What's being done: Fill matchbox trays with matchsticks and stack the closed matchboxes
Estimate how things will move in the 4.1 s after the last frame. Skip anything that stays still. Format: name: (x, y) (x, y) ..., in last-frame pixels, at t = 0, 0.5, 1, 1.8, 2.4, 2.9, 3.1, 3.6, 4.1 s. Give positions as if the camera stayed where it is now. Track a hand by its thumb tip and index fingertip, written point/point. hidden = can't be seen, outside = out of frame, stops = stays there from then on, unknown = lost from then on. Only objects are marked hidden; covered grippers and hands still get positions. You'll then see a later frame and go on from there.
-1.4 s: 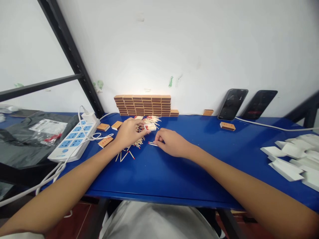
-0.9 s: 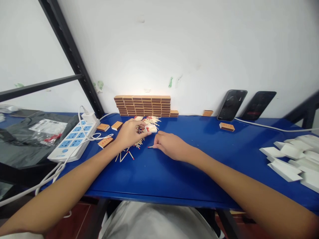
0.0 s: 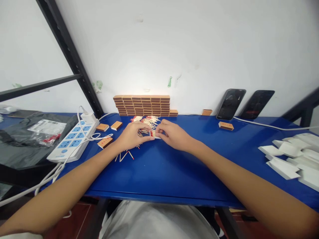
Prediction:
white tray filled with matchsticks: (155, 135) (156, 137) (156, 138) (148, 123) (146, 120) (149, 124) stops
red-tipped matchstick: hidden hidden hidden hidden (145, 143) (163, 136) (165, 135) (165, 136) (165, 123)
left hand: (155, 139)/(153, 133) (155, 142)/(153, 135) (156, 142)/(154, 137) (147, 127)/(144, 123) (144, 124)/(141, 120) (149, 128)/(143, 125) (149, 129)/(144, 125) stops
right hand: (159, 133)/(158, 135) (159, 134)/(157, 136) (158, 134)/(158, 136) (145, 142)/(145, 143) (149, 144)/(149, 146) (171, 137)/(169, 139) (173, 136)/(172, 138) (165, 139)/(167, 138) (167, 124)/(163, 125)

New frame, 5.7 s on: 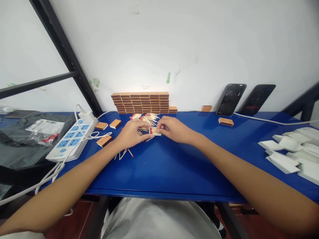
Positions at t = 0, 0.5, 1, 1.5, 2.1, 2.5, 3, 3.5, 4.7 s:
white tray filled with matchsticks: (155, 132) (154, 131) (154, 132) (154, 131) (150, 125) (147, 121) (144, 117) (145, 117) (153, 126)
red-tipped matchstick: (149, 139) (149, 139) (149, 139) (149, 139) (149, 139) (150, 142) (133, 152) hidden hidden
left hand: (154, 136)/(152, 130) (154, 136)/(151, 129) (154, 137)/(152, 130) (154, 136)/(152, 129) (150, 129)/(146, 124) (147, 124)/(142, 121) (144, 120)/(141, 116) (145, 121)/(142, 118) (152, 131)/(149, 124)
right hand: (157, 131)/(158, 132) (159, 129)/(161, 131) (159, 132)/(157, 134) (158, 128)/(157, 130) (158, 127)/(157, 129) (153, 141)/(155, 143) (138, 149)/(139, 151) (136, 152)/(130, 153) (156, 125)/(156, 127)

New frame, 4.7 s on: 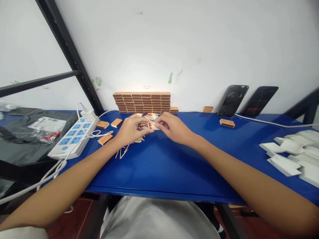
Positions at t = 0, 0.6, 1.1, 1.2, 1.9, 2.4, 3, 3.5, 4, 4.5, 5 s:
white tray filled with matchsticks: (154, 125) (156, 133) (156, 135) (157, 135) (157, 135) (156, 133) (156, 132) (155, 132) (156, 132) (153, 126) (153, 125)
orange matchbox sleeve: (208, 110) (208, 110) (208, 110) (208, 110) (208, 110) (208, 110) (208, 110) (206, 108) (195, 119) (175, 120) (164, 122)
left hand: (154, 131)/(150, 124) (155, 138)/(153, 131) (156, 140)/(154, 133) (156, 140)/(154, 133) (156, 140)/(154, 135) (156, 138)/(152, 132) (156, 137)/(152, 132) (156, 137)/(152, 132) (156, 137)/(152, 132) (152, 131)/(149, 125) (153, 131)/(150, 124)
right hand: (158, 125)/(157, 127) (159, 133)/(160, 131) (157, 133)/(159, 133) (156, 133)/(158, 132) (214, 85)/(213, 85) (229, 89)/(250, 77) (209, 98)/(209, 95) (206, 112)/(203, 108) (195, 111)/(192, 111) (178, 127)/(178, 122) (168, 129)/(167, 121)

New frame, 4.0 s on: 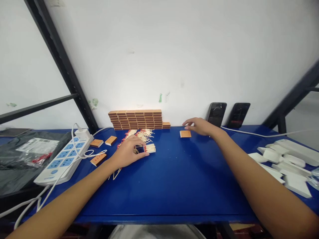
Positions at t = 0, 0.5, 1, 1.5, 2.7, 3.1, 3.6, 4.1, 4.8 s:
white tray filled with matchsticks: (150, 149) (147, 143) (147, 142) (147, 143) hidden hidden hidden hidden hidden
orange matchbox sleeve: (185, 134) (167, 137) (156, 140) (156, 140) (149, 152) (167, 123) stops
left hand: (150, 154)/(146, 149) (147, 149)/(144, 143) (147, 148)/(144, 141) (147, 148)/(148, 139) (151, 162)/(151, 140) (144, 143)/(144, 136) (139, 138)/(139, 135) (143, 141)/(144, 140) (144, 141)/(146, 139)
right hand: (185, 126)/(183, 126) (171, 143)/(171, 137) (161, 146)/(160, 138) (160, 144)/(158, 137) (156, 155)/(149, 147) (169, 126)/(171, 122) (169, 126)/(171, 123) (213, 131)/(219, 134) (240, 156)/(247, 161)

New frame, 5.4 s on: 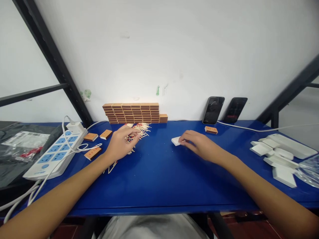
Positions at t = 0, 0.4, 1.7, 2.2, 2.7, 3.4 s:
white matchbox tray: hidden (220, 155) (161, 140) stops
white matchbox tray: hidden (235, 165) (190, 134) stops
white matchbox tray: hidden hidden hidden (259, 159) (232, 151) (197, 141)
left hand: (139, 135)/(141, 133) (144, 139)/(147, 134) (144, 143)/(148, 138) stops
right hand: (183, 142)/(180, 144) (223, 163)/(223, 150) (237, 137)/(249, 138) (224, 150)/(221, 149) unknown

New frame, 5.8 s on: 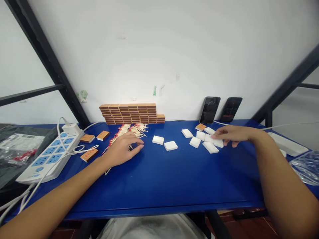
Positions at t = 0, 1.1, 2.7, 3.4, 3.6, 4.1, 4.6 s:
white matchbox tray: (158, 140) (158, 140) (158, 140) (158, 140) (158, 140) (147, 157) (159, 174)
white matchbox tray: (209, 139) (200, 134) stops
white matchbox tray: (217, 141) (209, 136) (212, 138) stops
white matchbox tray: hidden hidden (261, 141) (226, 139) stops
left hand: (142, 146)/(144, 145) (143, 146)/(144, 146) (143, 147)/(145, 147) (143, 146)/(145, 146) (144, 148)/(145, 147) (145, 161)/(142, 151) (157, 183)/(153, 171)
right hand: (210, 138)/(216, 140) (209, 137)/(213, 137) (242, 136)/(254, 137) (214, 124)/(216, 126) (178, 134)/(180, 131) (146, 148)/(149, 145) (141, 139)/(144, 140)

